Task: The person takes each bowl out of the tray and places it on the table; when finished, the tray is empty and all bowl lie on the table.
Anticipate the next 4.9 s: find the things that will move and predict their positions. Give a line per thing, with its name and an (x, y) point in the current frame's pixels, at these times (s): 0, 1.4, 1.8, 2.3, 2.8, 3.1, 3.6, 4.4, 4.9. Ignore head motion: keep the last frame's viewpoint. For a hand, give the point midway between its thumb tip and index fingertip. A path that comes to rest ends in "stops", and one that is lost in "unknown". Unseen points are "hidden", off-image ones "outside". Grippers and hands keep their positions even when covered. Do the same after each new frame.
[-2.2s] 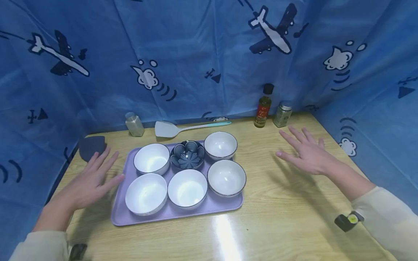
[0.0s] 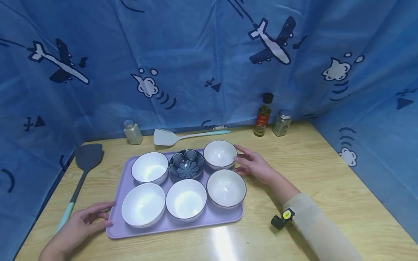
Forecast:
off-white bowl with dark rim: (220, 155) (231, 146) (244, 143) (245, 146) stops
right hand: (233, 151) (243, 144) (255, 141) (256, 144) (255, 145) (255, 145) (263, 143) (242, 167) (234, 175)

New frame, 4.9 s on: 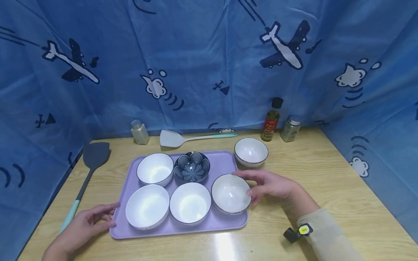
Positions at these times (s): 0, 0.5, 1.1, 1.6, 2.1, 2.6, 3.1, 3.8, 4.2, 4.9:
off-white bowl with dark rim: (231, 194) (231, 194) (232, 195) (241, 187) (261, 166) (283, 149) (289, 141) (285, 146) stops
right hand: (239, 180) (237, 180) (238, 181) (246, 174) (268, 157) (290, 144) (296, 139) (292, 143) stops

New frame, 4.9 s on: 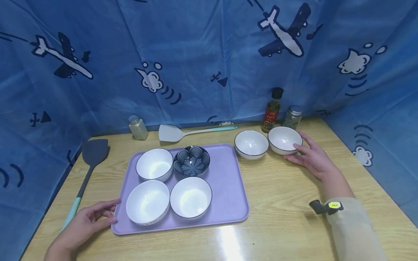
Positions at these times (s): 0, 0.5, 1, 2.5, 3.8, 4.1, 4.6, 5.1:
dark blue flower-pattern bowl: (191, 162) (191, 162) (191, 162) (191, 162) (201, 152) (211, 152) (238, 161) (256, 169)
right hand: (293, 137) (305, 131) (292, 127) (210, 152) (213, 145) (224, 144) (247, 152) (262, 159)

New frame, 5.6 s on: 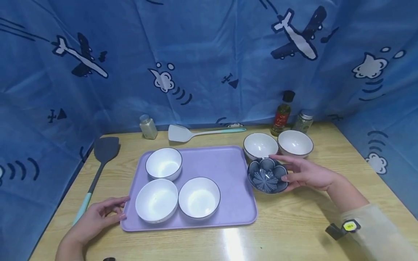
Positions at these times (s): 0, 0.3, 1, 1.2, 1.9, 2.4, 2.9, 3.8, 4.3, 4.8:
white bowl with thin black rim: (199, 198) (199, 198) (199, 198) (199, 198) (199, 198) (199, 198) (199, 198) (200, 198) (202, 198) (218, 191)
right hand: (273, 165) (273, 166) (277, 162) (280, 159) (266, 158) (243, 163) (222, 170) (207, 183) (210, 183) (225, 176)

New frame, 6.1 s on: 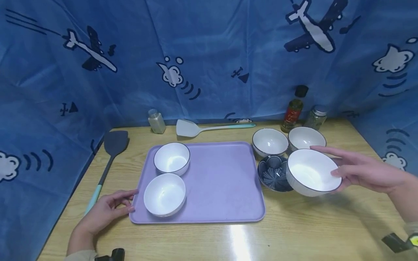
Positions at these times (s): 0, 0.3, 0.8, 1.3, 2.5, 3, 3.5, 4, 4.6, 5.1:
white bowl with thin black rim: (313, 172) (323, 170) (326, 169) (323, 173) stops
right hand: (316, 158) (325, 157) (328, 158) (325, 161) (323, 162) (323, 160) (335, 154) (315, 152) (275, 151) (244, 150)

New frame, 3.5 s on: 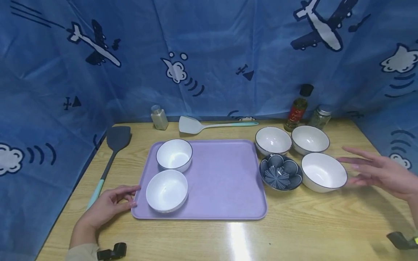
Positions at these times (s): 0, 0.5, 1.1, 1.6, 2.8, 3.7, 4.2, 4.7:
white bowl with thin black rim: (174, 155) (174, 155) (174, 155) (174, 155) (174, 155) (175, 155) (185, 151) (200, 155)
right hand: (339, 154) (319, 152) (279, 150) (247, 149) (192, 152) (190, 149) (200, 145) (214, 148)

